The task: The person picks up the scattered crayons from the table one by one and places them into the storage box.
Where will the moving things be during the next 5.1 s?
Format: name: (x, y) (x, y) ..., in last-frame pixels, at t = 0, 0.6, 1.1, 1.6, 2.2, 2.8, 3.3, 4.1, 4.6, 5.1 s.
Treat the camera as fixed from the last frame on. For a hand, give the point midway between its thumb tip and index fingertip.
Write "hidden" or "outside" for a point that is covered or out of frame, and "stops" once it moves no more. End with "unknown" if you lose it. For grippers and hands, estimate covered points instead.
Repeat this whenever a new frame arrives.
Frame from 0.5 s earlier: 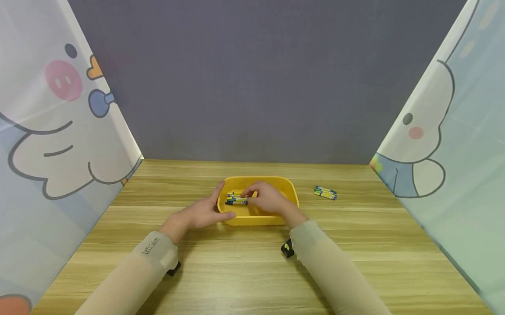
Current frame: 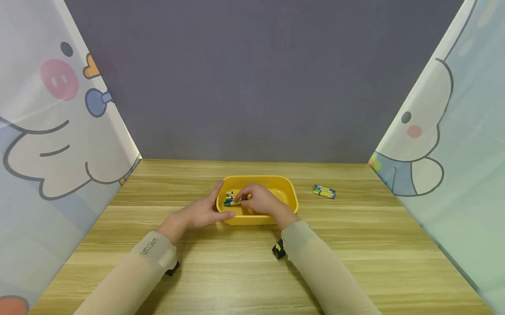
yellow-green crayon: (324, 194) (324, 194) (324, 194) (324, 194) (324, 194) (326, 197) (319, 191) (277, 182) (252, 196) (236, 204)
right hand: (236, 205) (237, 208) (237, 204) (267, 185) (326, 192) (331, 201) (326, 194) (283, 186) (256, 199) (239, 208)

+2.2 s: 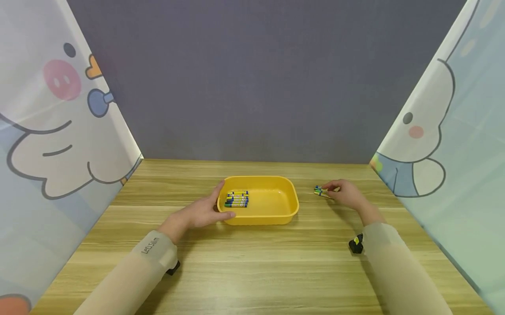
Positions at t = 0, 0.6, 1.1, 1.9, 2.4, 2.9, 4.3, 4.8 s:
yellow-green crayon: (324, 195) (327, 197) (320, 192) (278, 182) (252, 197) (237, 205) stops
right hand: (327, 193) (332, 201) (326, 195) (283, 187) (256, 199) (239, 208) (239, 204) (274, 191)

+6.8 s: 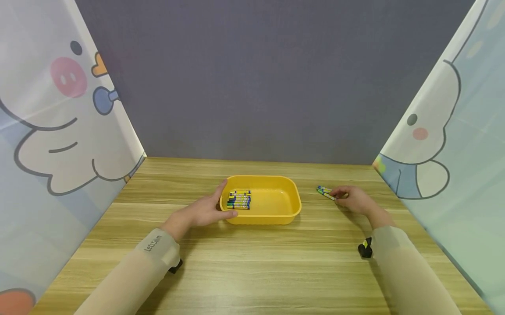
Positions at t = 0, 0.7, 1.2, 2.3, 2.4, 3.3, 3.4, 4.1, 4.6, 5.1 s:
light green crayon: (328, 196) (313, 186) (282, 181) (261, 186) (262, 187) (262, 192) stops
right hand: (335, 201) (317, 189) (287, 184) (265, 188) (266, 189) (266, 194) (266, 194) (266, 195) (267, 194) (265, 181)

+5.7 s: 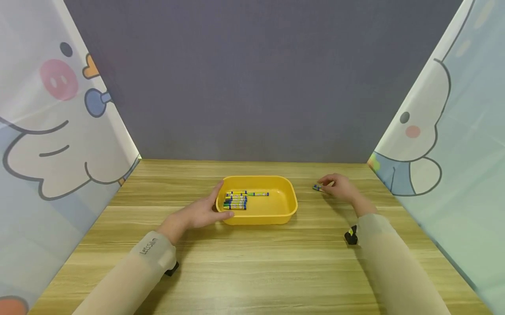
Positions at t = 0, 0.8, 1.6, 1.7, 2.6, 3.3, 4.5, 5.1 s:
light blue crayon: (323, 190) (324, 192) (299, 180) (295, 180) (256, 185) (259, 196) stops
right hand: (322, 186) (330, 195) (306, 184) (301, 183) (260, 189) (263, 198) (260, 194) (291, 177)

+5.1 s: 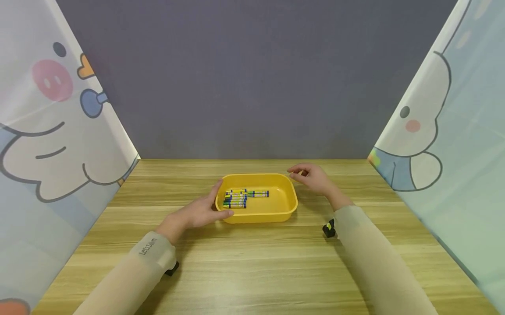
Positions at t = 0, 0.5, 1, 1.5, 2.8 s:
dark green crayon: (324, 185) (324, 185) (323, 186) (306, 179) (256, 191)
right hand: (290, 175) (326, 183) (327, 186) (308, 180) (256, 195)

